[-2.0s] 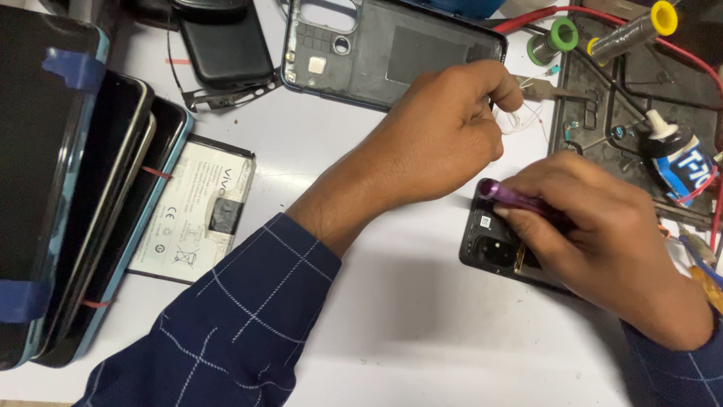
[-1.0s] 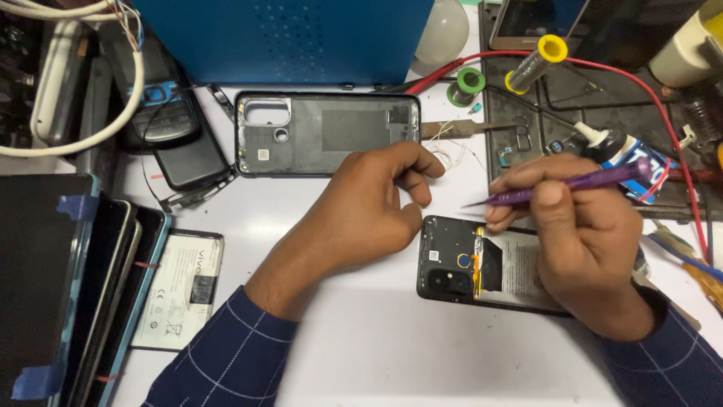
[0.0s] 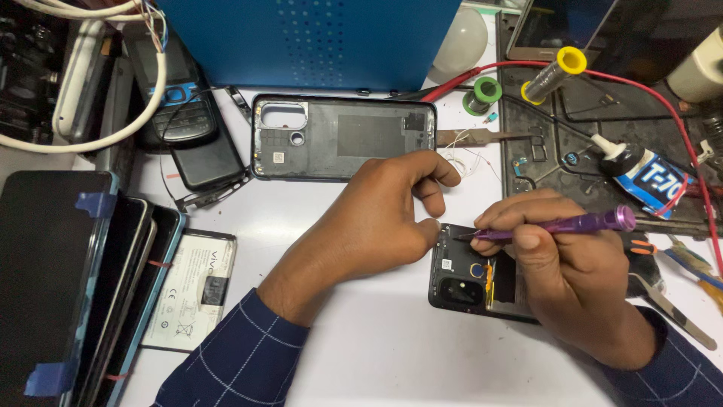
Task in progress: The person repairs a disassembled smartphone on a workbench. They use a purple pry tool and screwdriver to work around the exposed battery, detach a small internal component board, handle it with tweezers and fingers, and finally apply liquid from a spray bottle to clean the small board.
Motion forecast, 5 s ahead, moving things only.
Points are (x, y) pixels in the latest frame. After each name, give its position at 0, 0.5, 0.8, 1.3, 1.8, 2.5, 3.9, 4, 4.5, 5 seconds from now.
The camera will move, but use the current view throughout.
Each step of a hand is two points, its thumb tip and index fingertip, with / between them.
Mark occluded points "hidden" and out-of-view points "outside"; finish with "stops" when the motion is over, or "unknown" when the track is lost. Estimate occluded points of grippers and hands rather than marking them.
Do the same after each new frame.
purple precision screwdriver: (547, 228) (537, 232) (535, 234) (532, 223) (516, 222) (515, 200) (491, 200) (491, 208) (492, 203) (504, 207)
left hand: (426, 229)/(446, 189) (433, 230)/(451, 191) (437, 230)/(452, 189) (437, 224)/(454, 190) (441, 223)/(458, 190) (474, 248)/(459, 227) (461, 242)/(459, 224) (458, 240)/(455, 225) (459, 240)/(460, 215) (462, 240)/(457, 224)
right hand: (521, 228)/(501, 224) (510, 232)/(495, 230) (505, 233)/(490, 231) (502, 224)/(486, 225) (472, 232)/(468, 222) (443, 222)/(497, 219) (440, 218)/(483, 213) (440, 230)/(474, 212) (446, 231)/(481, 215) (481, 226)/(470, 205)

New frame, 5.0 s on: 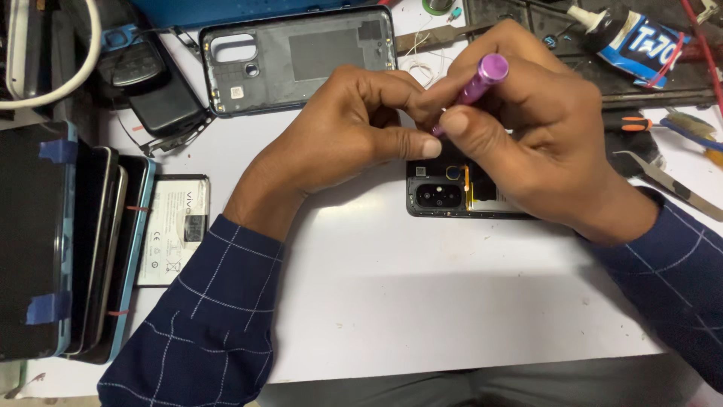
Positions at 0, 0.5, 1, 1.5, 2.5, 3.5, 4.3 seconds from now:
opened black smartphone with exposed battery: (488, 192) (488, 192) (488, 192) (488, 192) (434, 190) (441, 190) (421, 197)
purple precision screwdriver: (468, 96) (467, 83) (453, 101) (452, 100) (626, 63) (619, 65) (540, 130)
left hand: (440, 151)/(434, 137) (444, 151)/(437, 132) (437, 155)/(432, 134) (432, 151)/(429, 136) (400, 241)/(395, 143) (452, 248)/(449, 152) (416, 191)/(413, 147)
right hand: (444, 120)/(435, 104) (423, 118)/(463, 111) (444, 107)/(428, 103) (432, 120)/(433, 107) (586, 65)/(574, 65) (583, 71)/(569, 77) (479, 132)/(485, 108)

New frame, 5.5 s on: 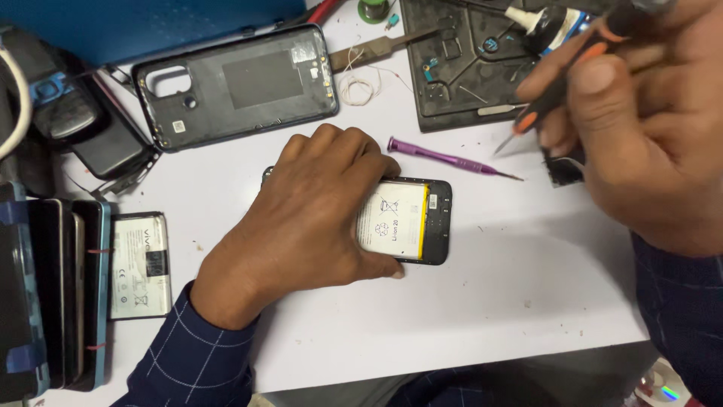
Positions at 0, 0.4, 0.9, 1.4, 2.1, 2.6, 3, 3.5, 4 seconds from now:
opened black smartphone with exposed battery: (367, 217) (362, 214) (353, 221) (417, 212) (428, 214) (432, 207) (428, 214) (425, 204) (422, 210)
orange and black screwdriver: (571, 77) (554, 95) (554, 72) (620, 106) (552, 156) (513, 187) (547, 153) (488, 184) (539, 144)
left hand: (396, 279)/(392, 181) (394, 261)/(372, 174) (392, 191)/(363, 165) (413, 161)/(398, 94) (426, 162)/(413, 98) (413, 151)/(399, 92) (424, 164)/(411, 105) (407, 144)/(392, 90) (418, 155)/(406, 98)
right hand: (580, 67)/(603, 23) (552, 79)/(544, 51) (552, 61)/(542, 42) (594, 92)/(621, 79) (490, 151)/(533, 126) (467, 181)/(502, 172) (491, 140)/(534, 142) (444, 184)/(480, 174) (501, 131)/(537, 136)

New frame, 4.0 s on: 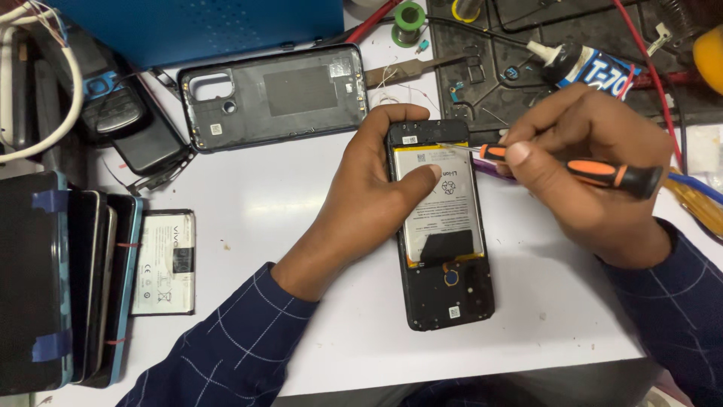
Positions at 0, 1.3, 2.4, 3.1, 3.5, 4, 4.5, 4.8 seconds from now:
opened black smartphone with exposed battery: (439, 223) (429, 223) (424, 226) stops
orange and black screwdriver: (554, 165) (500, 213) (482, 219) (468, 220) (521, 209) (497, 222) (517, 198) (539, 164)
left hand: (437, 170)/(428, 117) (399, 139)/(418, 115) (401, 145)/(418, 119) (403, 143)/(418, 117) (409, 143)/(421, 118) (404, 147)/(417, 124) (400, 139)/(416, 119) (403, 146)/(415, 126)
right hand: (519, 151)/(553, 158) (464, 206)/(497, 200) (443, 230)/(479, 208) (436, 231)/(471, 212) (478, 200)/(509, 191) (455, 216)/(488, 207) (476, 185)/(510, 180) (496, 157)/(522, 165)

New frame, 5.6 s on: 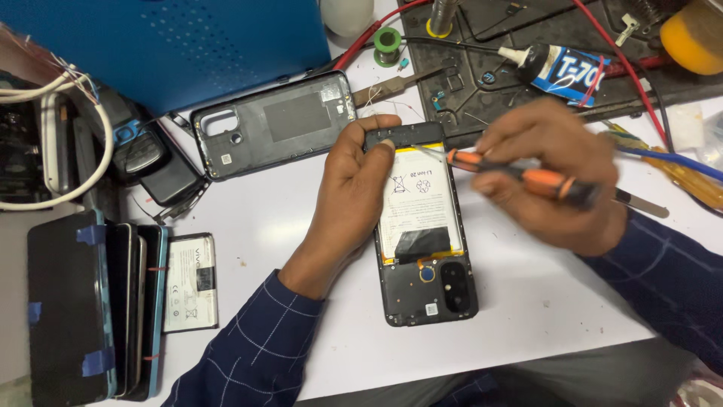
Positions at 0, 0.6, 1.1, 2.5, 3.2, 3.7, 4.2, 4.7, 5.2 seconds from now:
opened black smartphone with exposed battery: (420, 223) (412, 236) (415, 242) (427, 228) (420, 228) (410, 232) (416, 230) (403, 225) (454, 242)
orange and black screwdriver: (508, 172) (569, 98) (565, 120) (537, 166) (499, 202) (503, 207) (513, 195) (510, 141) (489, 121)
left hand: (391, 145)/(401, 125) (427, 182)/(423, 161) (435, 195)/(435, 180) (399, 155)/(404, 122) (382, 155)/(395, 130) (384, 154)/(398, 129) (396, 160)/(400, 129) (394, 157)/(386, 138) (391, 213)/(355, 205)
right hand: (474, 184)/(497, 159) (553, 102)/(542, 91) (544, 125)/(542, 105) (550, 161)/(539, 163) (484, 217)/(507, 211) (490, 222)/(505, 209) (509, 199)/(534, 215) (514, 133)/(530, 145) (493, 134)/(499, 115)

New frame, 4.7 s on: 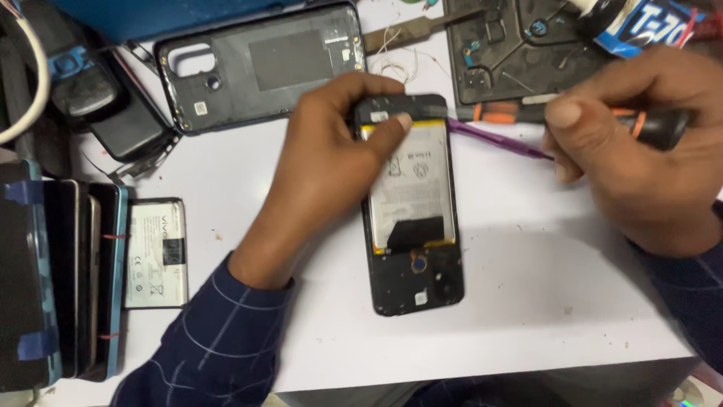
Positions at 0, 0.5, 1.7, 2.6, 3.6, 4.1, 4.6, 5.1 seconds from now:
opened black smartphone with exposed battery: (409, 203) (465, 228) (464, 243) (464, 239) (459, 236) (452, 237) stops
orange and black screwdriver: (554, 114) (528, 85) (549, 159) (510, 173) (488, 197) (470, 198) (464, 196) (459, 199)
left hand: (406, 122)/(399, 97) (396, 188)/(355, 176) (379, 235)/(402, 155) (387, 233)/(400, 151) (376, 199)/(380, 156) (382, 188)/(373, 158) (382, 201)/(367, 179) (380, 201)/(369, 181)
right hand: (562, 104)/(577, 121) (531, 103)/(540, 80) (559, 166)/(544, 149) (518, 192)/(490, 166) (493, 233)/(475, 188) (501, 236)/(458, 184) (487, 228)/(445, 189) (483, 230)/(441, 191)

